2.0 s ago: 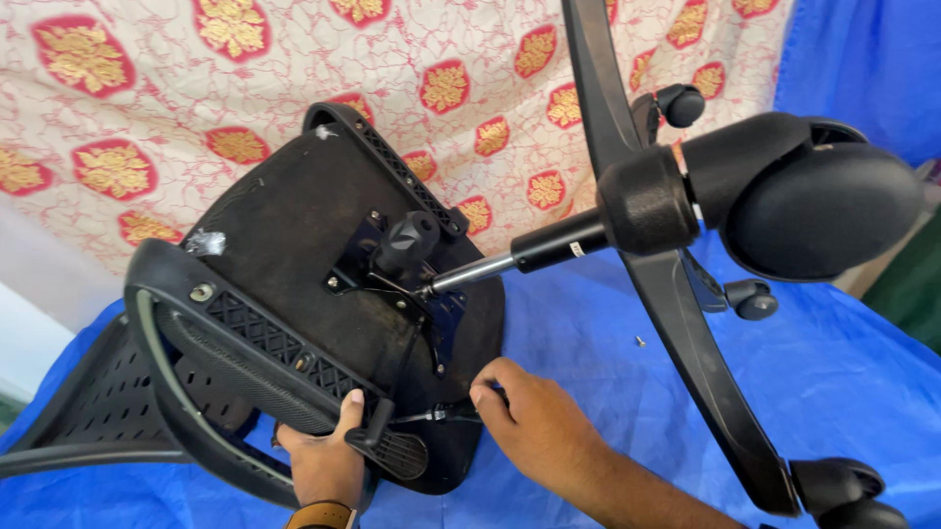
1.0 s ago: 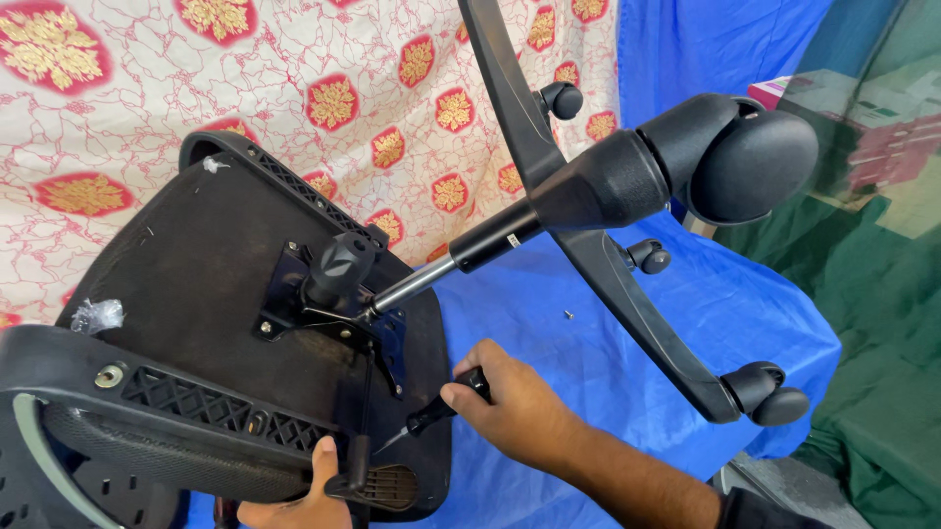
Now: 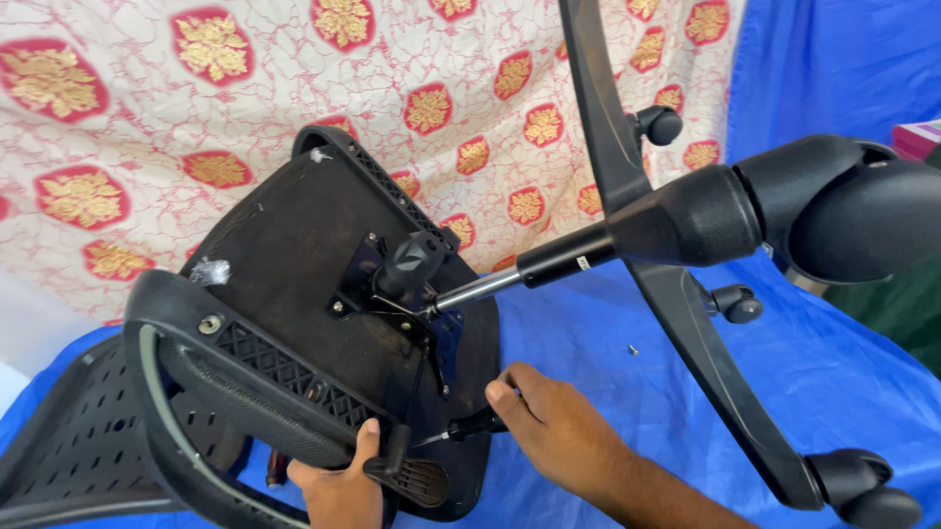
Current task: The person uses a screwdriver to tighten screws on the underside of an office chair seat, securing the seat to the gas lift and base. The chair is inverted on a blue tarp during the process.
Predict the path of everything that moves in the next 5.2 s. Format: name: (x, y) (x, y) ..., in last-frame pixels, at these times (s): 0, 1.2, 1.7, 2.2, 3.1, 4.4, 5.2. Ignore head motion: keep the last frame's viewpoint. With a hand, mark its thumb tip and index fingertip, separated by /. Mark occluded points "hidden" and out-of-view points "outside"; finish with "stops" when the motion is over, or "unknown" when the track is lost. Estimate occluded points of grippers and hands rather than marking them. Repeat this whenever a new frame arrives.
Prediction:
left hand: (370, 424)/(324, 446) (371, 427)/(324, 448) (364, 424)/(308, 441) (368, 428)/(320, 445) (366, 439)/(327, 459) (381, 472)/(326, 482) (386, 488)/(368, 496)
right hand: (494, 393)/(503, 405) (500, 436)/(500, 401) (511, 420)/(516, 406) (499, 414)/(502, 397) (485, 429)/(482, 391) (502, 446)/(488, 408) (503, 445)/(493, 408)

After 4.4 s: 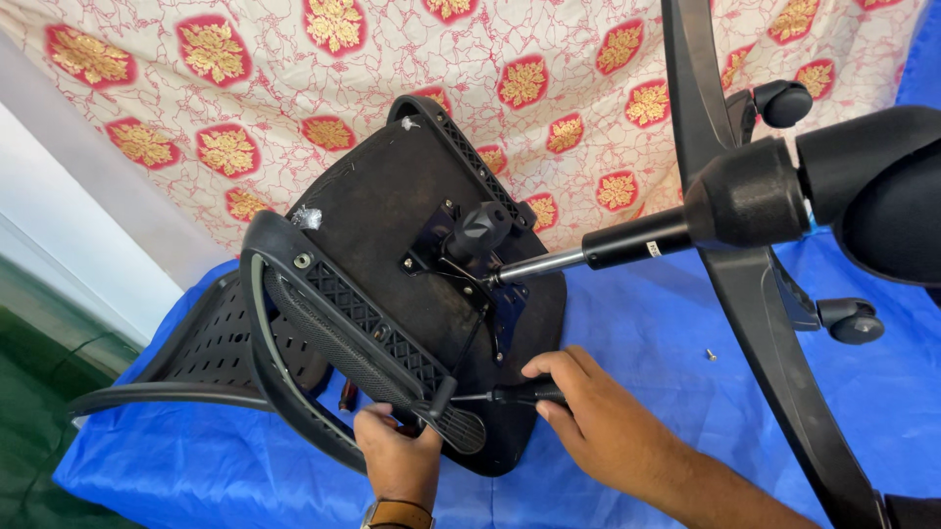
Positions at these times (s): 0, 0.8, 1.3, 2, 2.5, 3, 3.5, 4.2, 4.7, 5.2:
left hand: (433, 411)/(386, 409) (436, 426)/(420, 430) (438, 425)/(427, 423) (441, 425)/(429, 417) (423, 429)/(389, 417) (359, 284)/(286, 302) (364, 289)/(318, 298) (359, 291)/(311, 300) (358, 295)/(311, 301) (361, 295)/(304, 304)
right hand: (542, 406)/(534, 369) (542, 404)/(538, 370) (542, 404)/(532, 373) (537, 400)/(540, 358) (529, 394)/(535, 370) (537, 396)/(550, 364) (537, 375)/(547, 361) (536, 381)/(546, 356) (536, 416)/(527, 394) (532, 375)/(550, 391)

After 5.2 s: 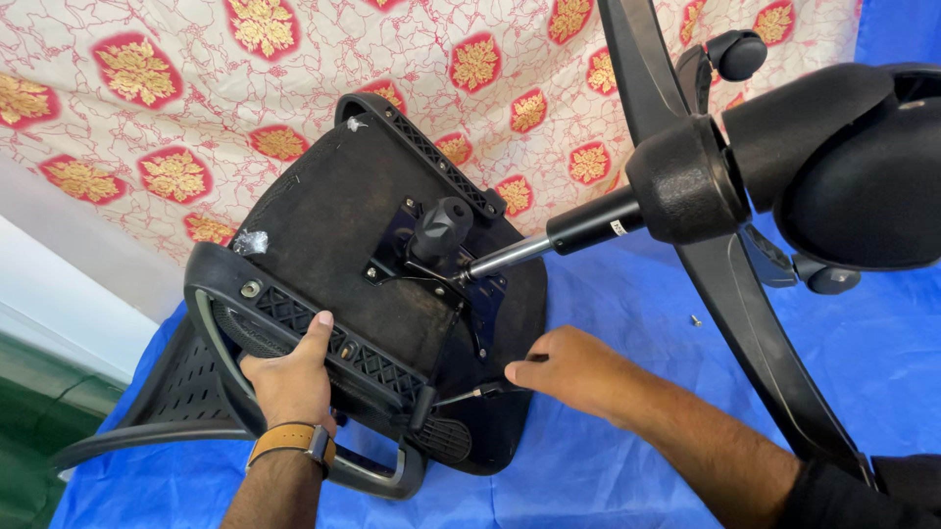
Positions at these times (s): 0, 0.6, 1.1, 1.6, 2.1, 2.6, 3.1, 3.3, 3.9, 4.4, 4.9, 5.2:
black-handled screwdriver: (494, 388) (475, 389) (488, 389) (480, 391) (478, 387) (470, 390) (488, 385) (475, 393) (491, 388) (475, 386) (483, 395) (492, 385)
right hand: (511, 373)/(532, 386) (482, 386)/(478, 355) (493, 375)/(506, 375) (488, 372)/(495, 338) (493, 364)/(518, 355) (510, 403)/(479, 380) (503, 383)/(505, 366) (525, 403)/(494, 403) (516, 348)/(526, 368) (492, 387)/(487, 335) (502, 406)/(492, 383) (503, 357)/(510, 342)

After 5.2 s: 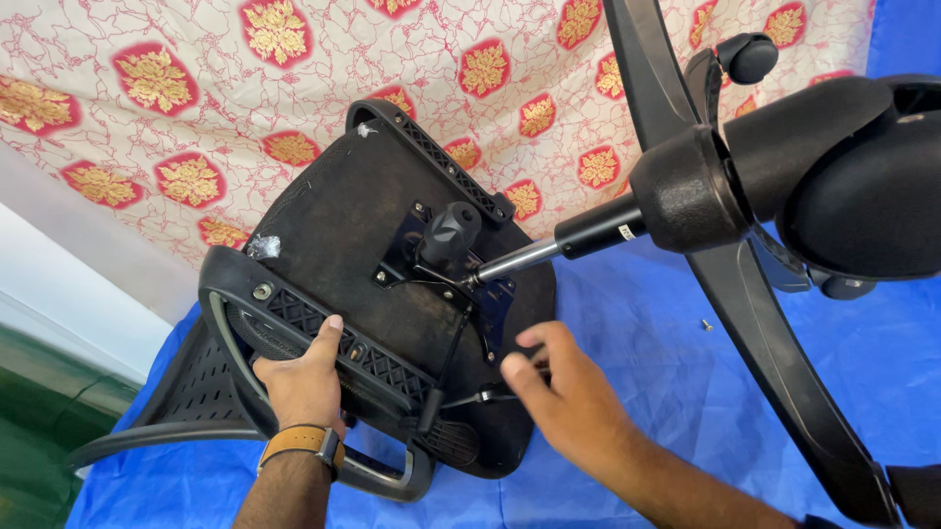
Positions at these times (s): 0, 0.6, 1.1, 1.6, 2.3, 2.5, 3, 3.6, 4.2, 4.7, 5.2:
black-handled screwdriver: (498, 391) (483, 398) (505, 390) (504, 394) (493, 370) (479, 388) (480, 401) (478, 386) (495, 366) (510, 376) (514, 407)
left hand: (333, 320)/(281, 338) (334, 320)/(282, 339) (334, 322)/(291, 339) (343, 323)/(293, 345) (325, 324)/(285, 351) (324, 325)/(278, 350) (335, 329)/(280, 352) (334, 321)/(280, 348) (369, 286)/(286, 319) (361, 314)/(299, 345) (362, 323)/(303, 349)
right hand: (510, 363)/(517, 349) (522, 409)/(498, 400) (541, 347)/(554, 374) (527, 359)/(540, 371) (515, 332)/(533, 350) (499, 384)/(494, 365) (488, 372)/(499, 376) (485, 370)/(492, 366) (516, 363)/(518, 340) (547, 386)/(510, 378) (526, 388)/(541, 413)

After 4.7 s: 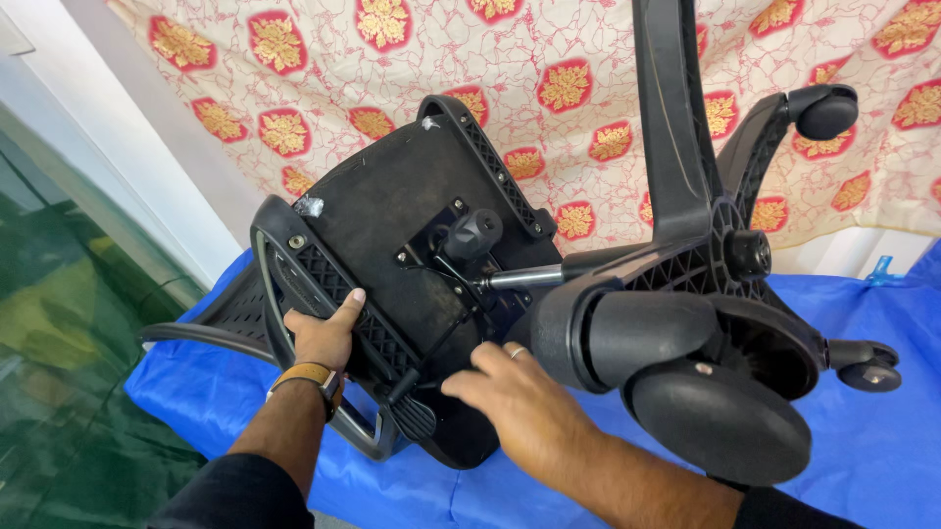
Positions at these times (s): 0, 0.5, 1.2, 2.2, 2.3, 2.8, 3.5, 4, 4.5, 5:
black-handled screwdriver: (453, 386) (460, 416) (456, 413) (467, 417) (464, 413) (453, 414) (450, 410) (467, 409) (466, 418) (483, 422)
right hand: (483, 406)/(452, 389) (474, 403)/(483, 429) (464, 386)/(468, 408) (489, 393)/(497, 438) (477, 400)/(499, 426) (437, 421)/(458, 388) (489, 444)/(460, 412) (496, 390)/(479, 402) (470, 426)/(484, 409) (517, 438)/(522, 465)

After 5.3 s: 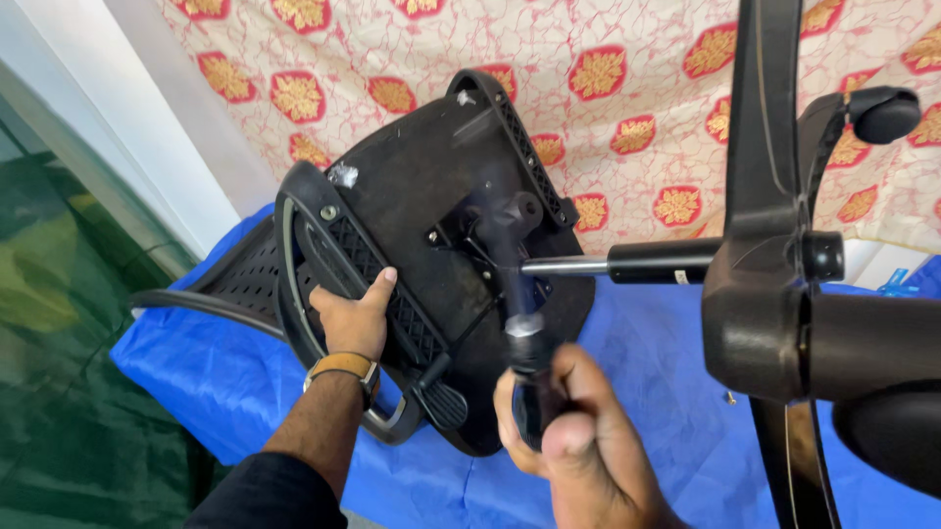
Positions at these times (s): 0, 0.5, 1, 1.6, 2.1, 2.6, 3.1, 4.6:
black-handled screwdriver: (526, 341) (594, 301) (545, 231) (516, 343) (503, 422) (497, 414) (499, 414) (493, 396)
right hand: (583, 455)/(517, 395) (541, 386)/(514, 314) (523, 329)/(516, 275) (539, 373)/(529, 388) (523, 440)/(537, 467) (509, 427)/(529, 454) (513, 427)/(535, 447) (510, 393)/(528, 394)

